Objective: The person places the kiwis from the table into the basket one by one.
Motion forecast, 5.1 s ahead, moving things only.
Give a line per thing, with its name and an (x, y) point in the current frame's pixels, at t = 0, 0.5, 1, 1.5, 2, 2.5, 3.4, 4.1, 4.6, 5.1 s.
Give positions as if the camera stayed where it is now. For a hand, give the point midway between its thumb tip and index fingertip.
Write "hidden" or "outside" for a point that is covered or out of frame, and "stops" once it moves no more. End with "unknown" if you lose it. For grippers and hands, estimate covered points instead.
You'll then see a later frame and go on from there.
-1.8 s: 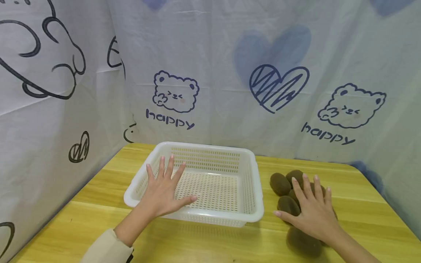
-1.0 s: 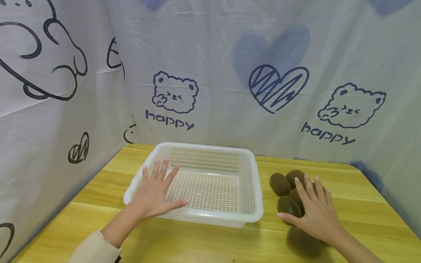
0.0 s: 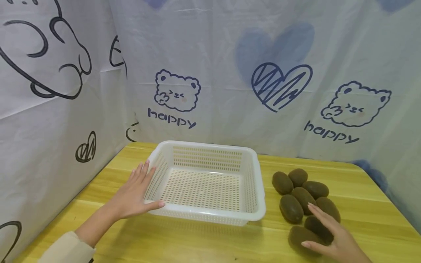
brown kiwi: (305, 240) (305, 240) (305, 240) (304, 241) (302, 240) (297, 238) (295, 197) (263, 177) (231, 182) (215, 198)
right hand: (298, 217) (302, 229) (303, 232) (299, 235) (295, 234) (290, 231) (288, 192) (260, 174) (229, 179) (215, 197)

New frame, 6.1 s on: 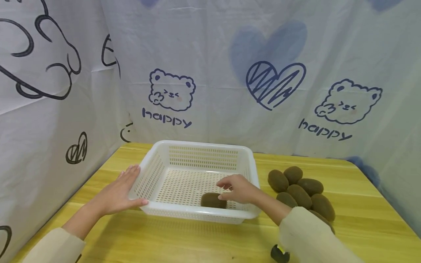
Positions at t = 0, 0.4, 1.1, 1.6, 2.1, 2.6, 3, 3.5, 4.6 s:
brown kiwi: (287, 200) (287, 200) (287, 200) (287, 200) (288, 204) (285, 204) (281, 203) (279, 202) (282, 189)
right hand: (216, 189) (228, 181) (267, 179) (278, 188) (281, 196) (279, 197) (277, 197) (275, 196) (279, 184)

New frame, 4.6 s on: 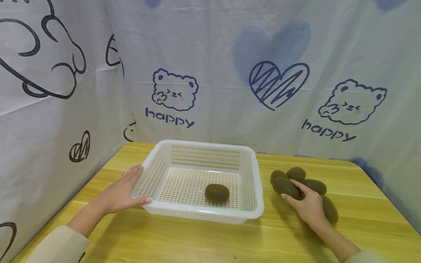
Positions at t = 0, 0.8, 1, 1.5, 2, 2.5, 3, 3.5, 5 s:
brown kiwi: (285, 188) (280, 169) (273, 166) (250, 166) (234, 168) (231, 177) (231, 183) (234, 188) (235, 188)
right hand: (281, 184) (276, 165) (269, 164) (247, 163) (231, 165) (227, 175) (227, 181) (227, 175) (265, 180)

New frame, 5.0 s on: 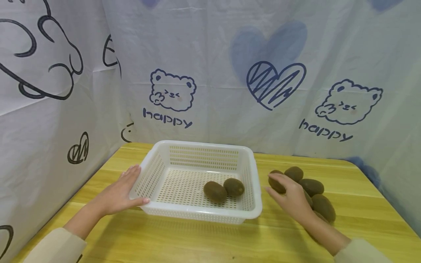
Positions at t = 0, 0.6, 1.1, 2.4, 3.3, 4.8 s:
brown kiwi: (317, 226) (317, 226) (317, 226) (318, 227) (316, 228) (285, 189)
right hand: (263, 179) (280, 189) (295, 200) (313, 220) (308, 220) (281, 185)

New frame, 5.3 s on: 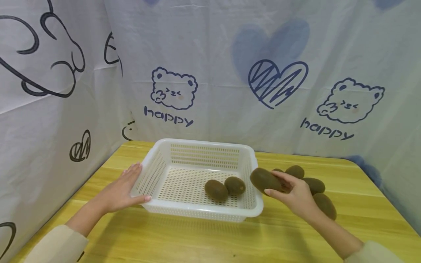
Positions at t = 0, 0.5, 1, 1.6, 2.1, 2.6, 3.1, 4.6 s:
brown kiwi: (266, 181) (241, 180) (215, 188) (203, 197) (201, 200) (204, 201) stops
right hand: (263, 177) (240, 176) (214, 185) (202, 192) (203, 196) (201, 189) (215, 176) (267, 168)

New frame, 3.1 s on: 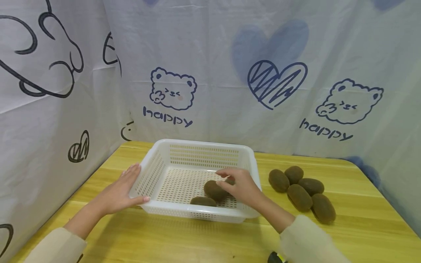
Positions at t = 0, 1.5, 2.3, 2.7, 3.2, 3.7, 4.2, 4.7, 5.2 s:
brown kiwi: (279, 180) (279, 180) (276, 179) (275, 178) (274, 178) (270, 180) (271, 180) (272, 176) (275, 171)
right hand: (214, 176) (266, 169) (273, 173) (272, 174) (269, 174) (267, 176) (267, 176) (269, 172) (271, 166)

